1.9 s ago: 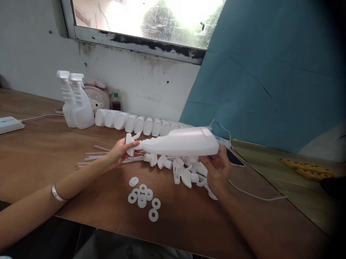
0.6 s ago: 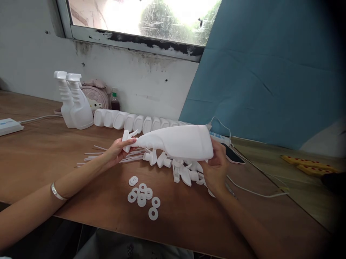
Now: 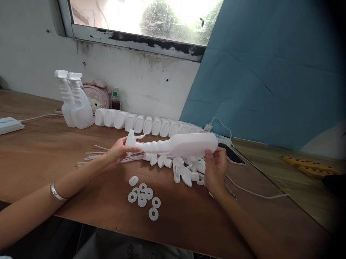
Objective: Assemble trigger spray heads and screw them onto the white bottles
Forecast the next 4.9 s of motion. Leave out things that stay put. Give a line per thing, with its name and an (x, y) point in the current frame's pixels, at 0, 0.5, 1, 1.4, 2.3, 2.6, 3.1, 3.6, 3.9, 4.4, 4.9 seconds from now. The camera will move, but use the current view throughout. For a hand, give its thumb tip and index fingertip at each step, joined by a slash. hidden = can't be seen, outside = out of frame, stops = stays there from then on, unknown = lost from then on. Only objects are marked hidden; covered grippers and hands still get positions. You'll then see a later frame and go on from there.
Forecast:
white spray bottle with trigger head: (177, 145) (171, 140) (169, 142) (172, 146) (171, 143) (172, 141) (172, 142) (170, 146) (171, 152) stops
left hand: (141, 149)/(141, 139) (138, 141)/(137, 136) (137, 140)/(136, 134) (139, 144)/(137, 137) (137, 142)/(135, 136) (138, 143)/(137, 136) (137, 141)/(137, 137) (138, 144)/(137, 137) (140, 149)/(140, 138) (141, 149)/(140, 138) (142, 144)/(141, 149)
right hand: (207, 149)/(208, 147) (199, 154)/(202, 141) (195, 152)/(198, 149) (199, 151)/(209, 155) (196, 152)/(201, 151) (201, 152)/(203, 143) (194, 153)/(201, 140) (194, 153)/(205, 152) (197, 150)/(200, 150) (198, 148)/(199, 151) (202, 154)/(208, 149)

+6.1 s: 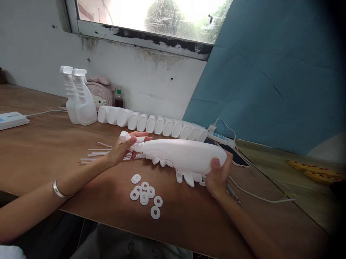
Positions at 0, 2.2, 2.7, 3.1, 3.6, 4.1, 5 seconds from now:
white spray bottle with trigger head: (178, 154) (34, 118) (63, 109) (75, 106) (86, 102) (90, 101) (93, 98)
left hand: (137, 136)/(149, 135) (54, 92)/(48, 89) (77, 123)/(62, 114) unknown
right hand: (214, 158)/(216, 151) (182, 176)/(179, 165) (178, 177)/(178, 166) stops

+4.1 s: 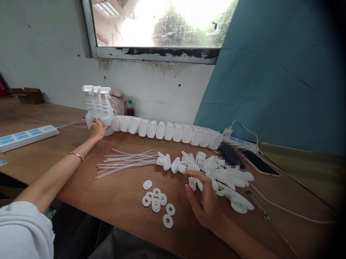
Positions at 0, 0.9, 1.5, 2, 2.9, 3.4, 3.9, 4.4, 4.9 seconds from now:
white plastic bottle without head: (117, 123) (117, 123) (117, 124) (113, 128) (93, 137) (102, 137) (132, 139) (144, 138) (144, 138)
left hand: (106, 124)/(102, 120) (118, 132)/(118, 115) (121, 129)/(123, 121) (110, 135)/(117, 123) (77, 148)/(79, 135) (83, 146)/(86, 132) (116, 144)/(119, 133) (128, 142)/(134, 134) (128, 142)/(134, 135)
right hand: (189, 186)/(189, 175) (189, 186)/(188, 174) (189, 187)/(188, 175) (189, 186)/(188, 175) (188, 186)/(187, 175) (188, 186)/(186, 175) (186, 186)/(184, 176) (181, 186)/(178, 180) (181, 186)/(178, 180)

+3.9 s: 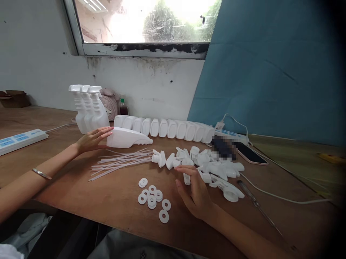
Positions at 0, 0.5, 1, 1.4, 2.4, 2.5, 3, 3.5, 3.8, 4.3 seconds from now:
white plastic bottle without head: (126, 138) (138, 136) stops
white trigger spray head: (187, 177) hidden hidden hidden (175, 178) (175, 179) (169, 182) (167, 183) stops
left hand: (110, 145)/(112, 133) (122, 142)/(127, 133) (122, 142)/(127, 134) (124, 152)/(128, 145) (142, 188)/(143, 181) (142, 188)/(143, 180) (150, 184)/(150, 182) (167, 189)/(161, 175) (166, 194)/(160, 175) (162, 189)/(164, 183)
right hand: (180, 181)/(177, 171) (176, 181)/(172, 176) (176, 181)/(172, 176) (178, 181)/(173, 173) (174, 188)/(166, 181) (175, 186)/(169, 177) (172, 187)/(167, 185) (167, 188)/(163, 178) (168, 186)/(164, 179) (169, 188)/(166, 185)

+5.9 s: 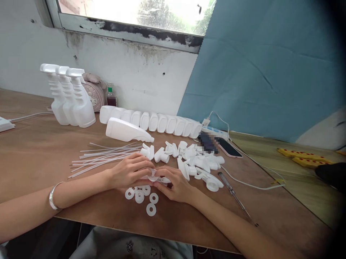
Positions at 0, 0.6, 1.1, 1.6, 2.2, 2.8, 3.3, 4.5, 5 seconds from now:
thin white dip tube: hidden hidden hidden hidden hidden hidden hidden (121, 128) (132, 136)
left hand: (152, 182)/(153, 175) (153, 180)/(155, 174) (153, 180)/(154, 174) (149, 183)/(150, 174) (149, 183)/(149, 178) (149, 184)/(154, 177) (147, 176)/(151, 171) (122, 132)/(120, 133) (135, 142)/(134, 140)

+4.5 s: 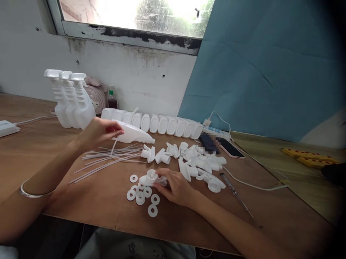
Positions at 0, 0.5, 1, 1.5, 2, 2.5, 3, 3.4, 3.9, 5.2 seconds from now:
white trigger spray head: (152, 178) (152, 179) (151, 179) (152, 179) (152, 179) (152, 179) (152, 180) (152, 180) (153, 181) (161, 168)
thin white dip tube: (122, 131) (133, 139) (132, 135) (130, 132) (120, 135) (130, 130) (139, 130) (146, 130) (149, 130) (145, 116)
left hand: (123, 135)/(121, 135) (136, 144)/(134, 142) (135, 166)/(135, 167) (152, 169)/(148, 170) (151, 168)/(153, 169) (151, 168)/(153, 170) (152, 171)/(154, 173) (155, 170)/(153, 170) (157, 174)/(154, 166) (115, 122)/(108, 116)
right hand: (156, 185)/(155, 175) (156, 185)/(155, 175) (156, 185)/(155, 174) (156, 184)/(155, 175) (155, 184)/(155, 174) (155, 185)/(154, 174) (155, 185)/(154, 175) (155, 185)/(155, 174) (155, 185)/(155, 173) (164, 173)/(168, 164)

